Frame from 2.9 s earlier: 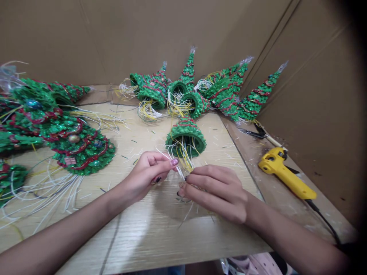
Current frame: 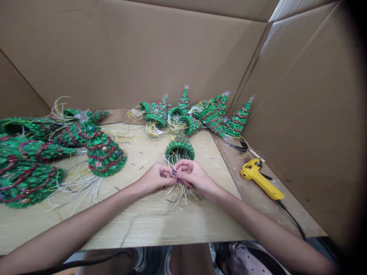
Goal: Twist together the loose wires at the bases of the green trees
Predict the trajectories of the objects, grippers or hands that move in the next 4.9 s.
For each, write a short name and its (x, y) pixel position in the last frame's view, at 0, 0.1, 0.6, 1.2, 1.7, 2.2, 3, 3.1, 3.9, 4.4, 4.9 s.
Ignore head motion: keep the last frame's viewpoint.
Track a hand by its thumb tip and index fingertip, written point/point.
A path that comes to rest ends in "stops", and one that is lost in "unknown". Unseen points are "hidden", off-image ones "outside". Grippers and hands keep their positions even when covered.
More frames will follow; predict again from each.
left hand: (180, 182)/(176, 184) (179, 182)/(175, 184) (181, 180)/(175, 182) (182, 179)/(177, 181) (180, 177)/(174, 181) (180, 178)/(174, 181) (179, 174)/(175, 177) (179, 174)/(174, 178) (177, 169)/(173, 173) (179, 173)/(175, 177) (180, 174)/(174, 178)
right hand: (171, 174)/(174, 171) (168, 175)/(173, 170) (174, 169)/(176, 168) (176, 163)/(181, 163) (177, 165)/(180, 164) (175, 170)/(179, 168) (178, 167)/(180, 166) (179, 166)/(181, 165) (184, 165)/(183, 161) (179, 163)/(182, 163) (179, 163)/(182, 162)

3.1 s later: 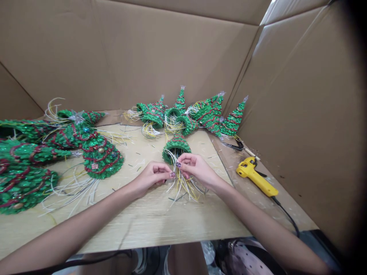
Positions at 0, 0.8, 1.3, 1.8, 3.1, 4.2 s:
left hand: (176, 174)/(172, 178) (175, 169)/(171, 173) (177, 173)/(172, 177) (177, 174)/(172, 178) (177, 174)/(175, 177) (171, 164)/(169, 166)
right hand: (176, 166)/(178, 165) (181, 165)/(180, 161) (176, 163)/(179, 163) (176, 163)/(179, 162) (175, 168)/(177, 167) (179, 175)/(173, 177)

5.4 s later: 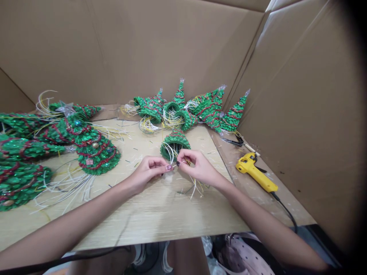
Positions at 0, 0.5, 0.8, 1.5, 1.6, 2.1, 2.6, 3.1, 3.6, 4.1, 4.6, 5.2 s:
left hand: (173, 168)/(171, 171) (174, 168)/(171, 174) (174, 167)/(171, 172) (168, 157)/(166, 160) (166, 156)/(163, 159) (157, 150)/(153, 151) (166, 157)/(165, 159) (163, 153)/(161, 155) (163, 153)/(162, 156) (164, 154)/(164, 157) (165, 155)/(164, 159) (170, 162)/(168, 165)
right hand: (180, 164)/(180, 166) (178, 162)/(179, 164) (176, 160)/(177, 162) (182, 161)/(179, 158) (180, 163)/(177, 161) (174, 170)/(171, 173) (173, 166)/(168, 169) (179, 158)/(172, 154) (180, 156)/(176, 156) (179, 156)/(178, 156) (176, 162)/(172, 166) (177, 165)/(168, 166)

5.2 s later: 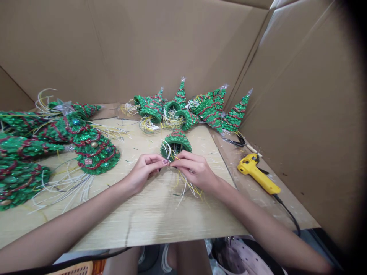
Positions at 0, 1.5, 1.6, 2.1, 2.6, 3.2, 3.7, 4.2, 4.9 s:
small green Christmas tree with white and yellow wires: (176, 144) (176, 144) (176, 144) (176, 145) (175, 146) (175, 146) (175, 146) (174, 145) (171, 158)
left hand: (170, 162)/(168, 165) (174, 167)/(170, 172) (174, 168)/(169, 172) (174, 168)/(169, 172) (173, 167)/(167, 172) (174, 168)/(172, 172) (169, 168)/(171, 168) (167, 167)/(170, 170) (173, 185)/(172, 191)
right hand: (177, 165)/(168, 167) (175, 167)/(175, 160) (175, 167)/(175, 160) (175, 165)/(178, 161) (174, 168)/(168, 163) (175, 165)/(170, 166) (175, 165)/(170, 165) (180, 159)/(175, 155) (205, 208)/(192, 208)

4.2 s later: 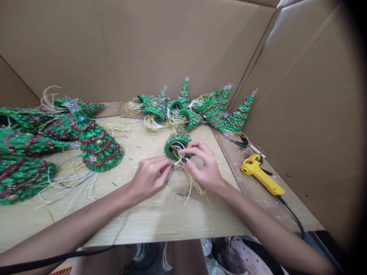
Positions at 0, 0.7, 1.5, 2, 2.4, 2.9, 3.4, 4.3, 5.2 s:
small green Christmas tree with white and yellow wires: (178, 144) (175, 157) (175, 165) (175, 157) (175, 164) (177, 158) stops
left hand: (172, 166)/(174, 169) (178, 184)/(176, 190) (180, 200)/(177, 207) (176, 198)/(177, 204) (177, 200)/(178, 203) (179, 199)/(180, 203) (180, 200)/(180, 203) (177, 197)/(177, 200) (178, 198)/(178, 202)
right hand: (185, 158)/(180, 154) (210, 207)/(197, 207) (190, 227)/(188, 211) (185, 193)/(186, 193) (182, 197)/(183, 194) (182, 194)/(184, 192) (185, 194)/(184, 193) (202, 205)/(194, 199) (199, 209)/(195, 200)

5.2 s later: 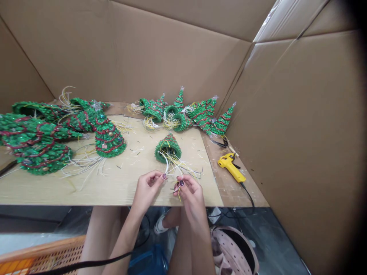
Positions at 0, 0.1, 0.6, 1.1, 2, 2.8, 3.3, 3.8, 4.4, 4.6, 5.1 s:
right hand: (180, 181)/(178, 178) (180, 182)/(178, 177) (175, 177)/(176, 175) (174, 173)/(176, 173) (184, 178)/(181, 175) (205, 180)/(203, 185) (197, 180)/(193, 175) (187, 181)/(185, 181) (170, 188)/(171, 187) (171, 182)/(174, 181) (169, 178)/(172, 179)

